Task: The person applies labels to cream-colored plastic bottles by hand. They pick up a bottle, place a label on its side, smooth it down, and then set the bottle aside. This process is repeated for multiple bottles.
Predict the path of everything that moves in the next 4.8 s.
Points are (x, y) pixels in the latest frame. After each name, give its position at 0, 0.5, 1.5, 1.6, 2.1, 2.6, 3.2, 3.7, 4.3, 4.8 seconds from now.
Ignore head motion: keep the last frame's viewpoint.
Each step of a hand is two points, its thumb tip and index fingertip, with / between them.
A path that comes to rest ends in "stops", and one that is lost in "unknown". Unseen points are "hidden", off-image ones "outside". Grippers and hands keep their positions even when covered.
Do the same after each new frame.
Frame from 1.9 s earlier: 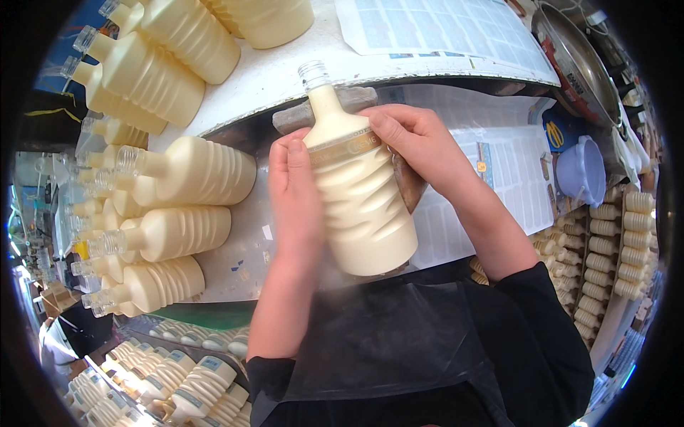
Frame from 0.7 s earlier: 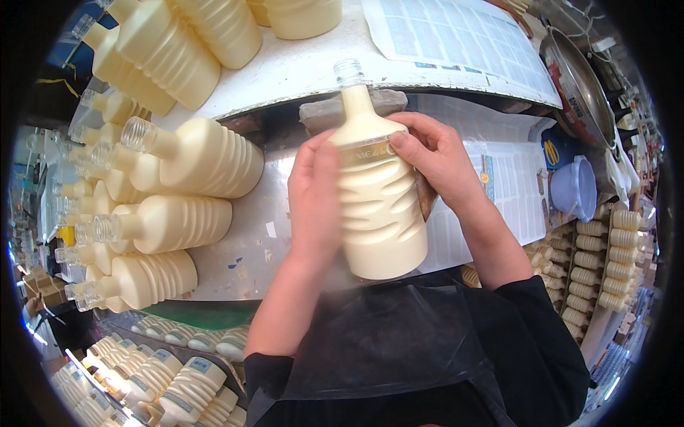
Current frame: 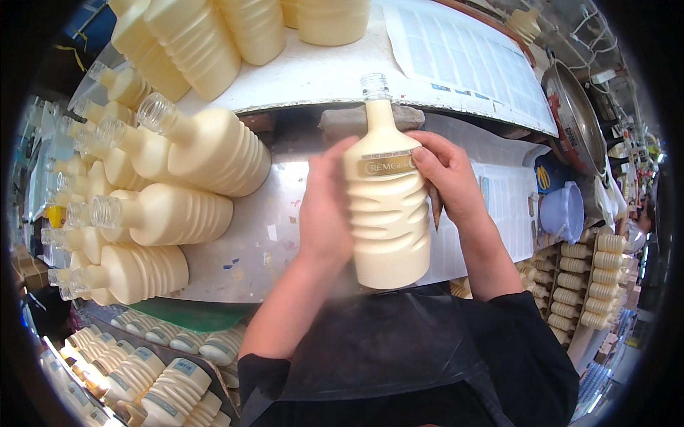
brown scraper card: (435, 205) (436, 202) (366, 193) (371, 185) (391, 151) (407, 124) (392, 109) (418, 124) (410, 117) (426, 113)
left hand: (322, 150)/(354, 138) (339, 149)/(355, 140) (332, 150)/(354, 138) (327, 153)/(353, 140) (308, 160)/(351, 141) (352, 158)/(352, 144) (326, 156)/(356, 139) (356, 153)/(361, 149) (394, 223)/(356, 159) (390, 216)/(329, 158)
right hand: (409, 150)/(399, 141) (413, 146)/(400, 141) (402, 210)/(398, 197) (390, 223)/(383, 204) (356, 225)/(342, 217) (420, 120)/(422, 90) (391, 119)/(395, 90) (427, 125)/(432, 98) (419, 121)/(423, 96) (428, 119)/(435, 94)

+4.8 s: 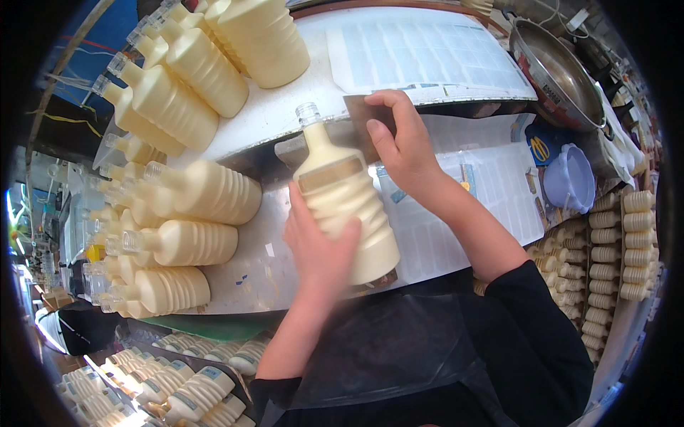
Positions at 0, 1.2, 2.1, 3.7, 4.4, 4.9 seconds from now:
brown scraper card: (364, 121) (357, 121) (442, 231) (462, 295) (432, 319) (425, 278)
wide blue-green label with gold square: (468, 181) (468, 181) (468, 181) (471, 253) (381, 297) (360, 264)
left hand: (356, 220)/(294, 181) (361, 222)/(295, 174) (345, 234)/(297, 197) (380, 261)/(372, 250) (363, 282)/(363, 277) (335, 264)/(332, 268)
right hand: (369, 126)/(368, 101) (370, 124)/(365, 101) (432, 189)/(426, 174) (456, 256)/(454, 251) (394, 289)/(380, 261) (386, 240)/(394, 239)

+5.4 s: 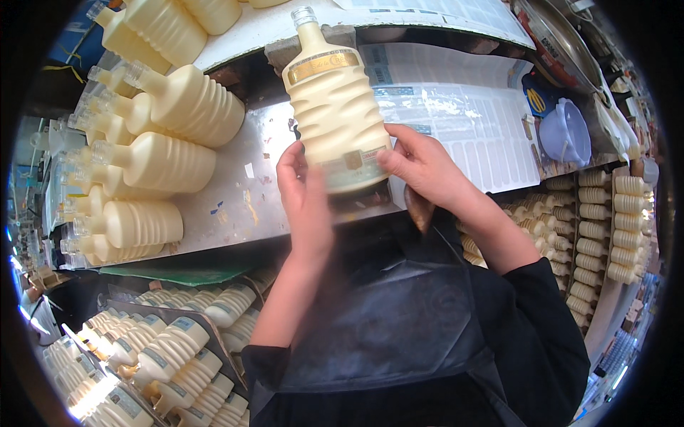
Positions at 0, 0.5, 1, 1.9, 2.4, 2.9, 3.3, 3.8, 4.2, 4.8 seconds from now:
brown scraper card: (419, 208) (415, 208) (411, 208) (411, 208) (420, 201) (415, 232) (424, 213) (418, 212) (410, 214) (409, 156)
wide blue-green label with gold square: (352, 167) (353, 168) (351, 167) (348, 168) (347, 168) (338, 171) (360, 165) (351, 167) stops
right hand: (378, 153)/(377, 132) (369, 158)/(371, 136) (367, 161)/(372, 141) (372, 152)/(365, 133) (390, 145)/(368, 137) (390, 170)/(371, 142) (401, 166)/(381, 148) (389, 152)/(377, 133) (378, 157)/(371, 137) (411, 126)/(397, 131)

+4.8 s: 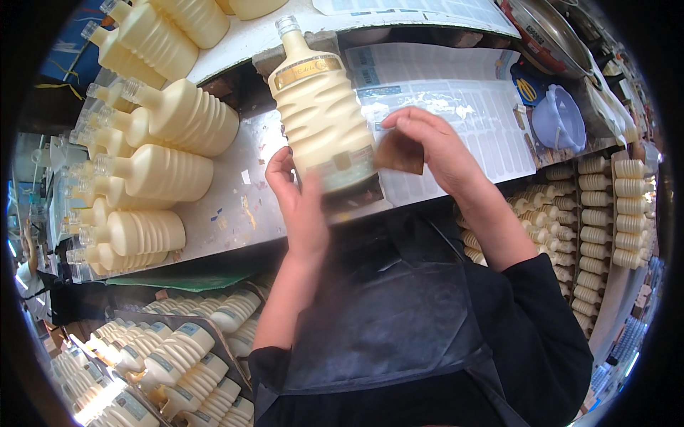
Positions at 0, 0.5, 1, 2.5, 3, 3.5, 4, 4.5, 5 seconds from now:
brown scraper card: (399, 153) (330, 210) (391, 164) (364, 164) (348, 166) (366, 167) (366, 180) (389, 168) (350, 178)
wide blue-green label with gold square: (342, 169) (343, 168) (345, 168) (360, 165) (352, 166) (345, 168) (336, 177) (345, 169) (344, 166)
left hand: (318, 166)/(288, 148) (301, 167)/(290, 146) (313, 163)/(289, 142) (360, 173)/(314, 141) (362, 175)/(309, 145) (353, 179)/(304, 146) (319, 165)/(288, 149) (307, 164)/(287, 145) (307, 160)/(285, 145)
right hand: (399, 123)/(386, 129) (364, 206)/(350, 199) (396, 158)/(398, 134) (378, 171)/(370, 145) (362, 170)/(356, 143) (375, 166)/(376, 144) (375, 167)/(375, 146) (393, 155)/(394, 137) (358, 178)/(356, 154)

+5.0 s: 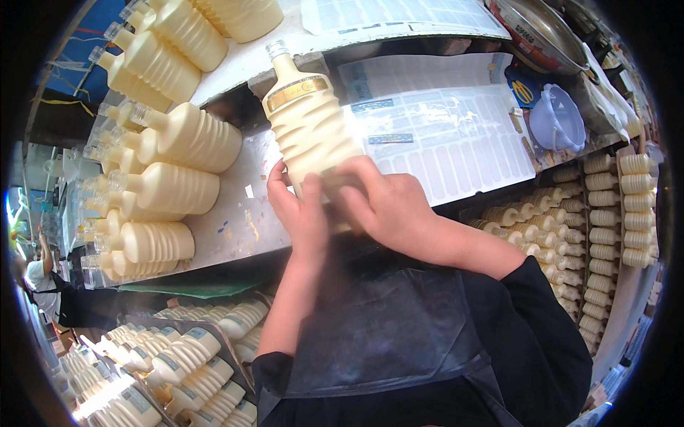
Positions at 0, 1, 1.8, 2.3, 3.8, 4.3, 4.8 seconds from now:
brown scraper card: (340, 192) (374, 153) (313, 198) (387, 171) (447, 212) (444, 220) (441, 229)
wide blue-green label with gold square: (338, 181) (337, 176) (347, 170) (340, 182) hidden hidden hidden
narrow blue-green label: (390, 139) (390, 139) (390, 139) (390, 139) (397, 149) (405, 164) (402, 192)
left hand: (301, 176)/(282, 162) (299, 179)/(292, 161) (278, 185)/(297, 166) (312, 193)/(296, 168) (330, 197)/(308, 163) (335, 195)/(306, 167) (399, 205)/(394, 187)
right hand: (348, 192)/(345, 169) (380, 144)/(382, 123) (326, 201)/(323, 192) (390, 157)/(393, 138) (442, 192)/(424, 159) (421, 211)/(418, 184) (412, 195)/(400, 195)

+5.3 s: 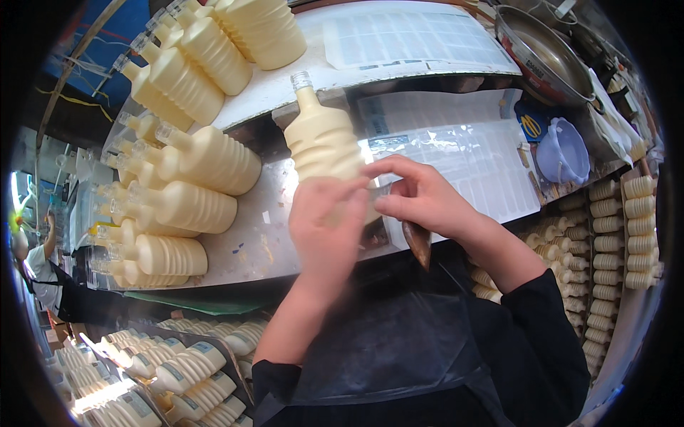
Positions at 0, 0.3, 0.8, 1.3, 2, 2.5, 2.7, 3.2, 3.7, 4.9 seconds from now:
cream ribbed bottle: (326, 160) (326, 160) (333, 169) (334, 169) (335, 171) (334, 174) (334, 174) (332, 178) (332, 178) (342, 171)
brown scraper card: (418, 241) (385, 185) (374, 170) (371, 171) (392, 158) (380, 172) (384, 159) (380, 175) (383, 180) (386, 162)
narrow blue-green label: (361, 179) (324, 141) (318, 134) (321, 135) (323, 135) (324, 137) (321, 138) (316, 143) (314, 148) (331, 137)
left hand: (360, 195)/(360, 181) (296, 146)/(303, 144) (286, 133)/(289, 129) (301, 134)/(297, 126) (289, 132)/(300, 128) (293, 132)/(306, 127) (284, 136)/(301, 128) (284, 152)/(303, 141) (284, 159)/(308, 147) (325, 152)/(304, 139)
right hand: (377, 201)/(363, 175) (344, 136)/(349, 145) (340, 125)/(349, 129) (341, 123)/(350, 128) (355, 113)/(357, 120) (338, 123)/(347, 124) (348, 113)/(346, 120) (349, 127)/(335, 127) (356, 130)/(339, 123) (352, 115)/(347, 124)

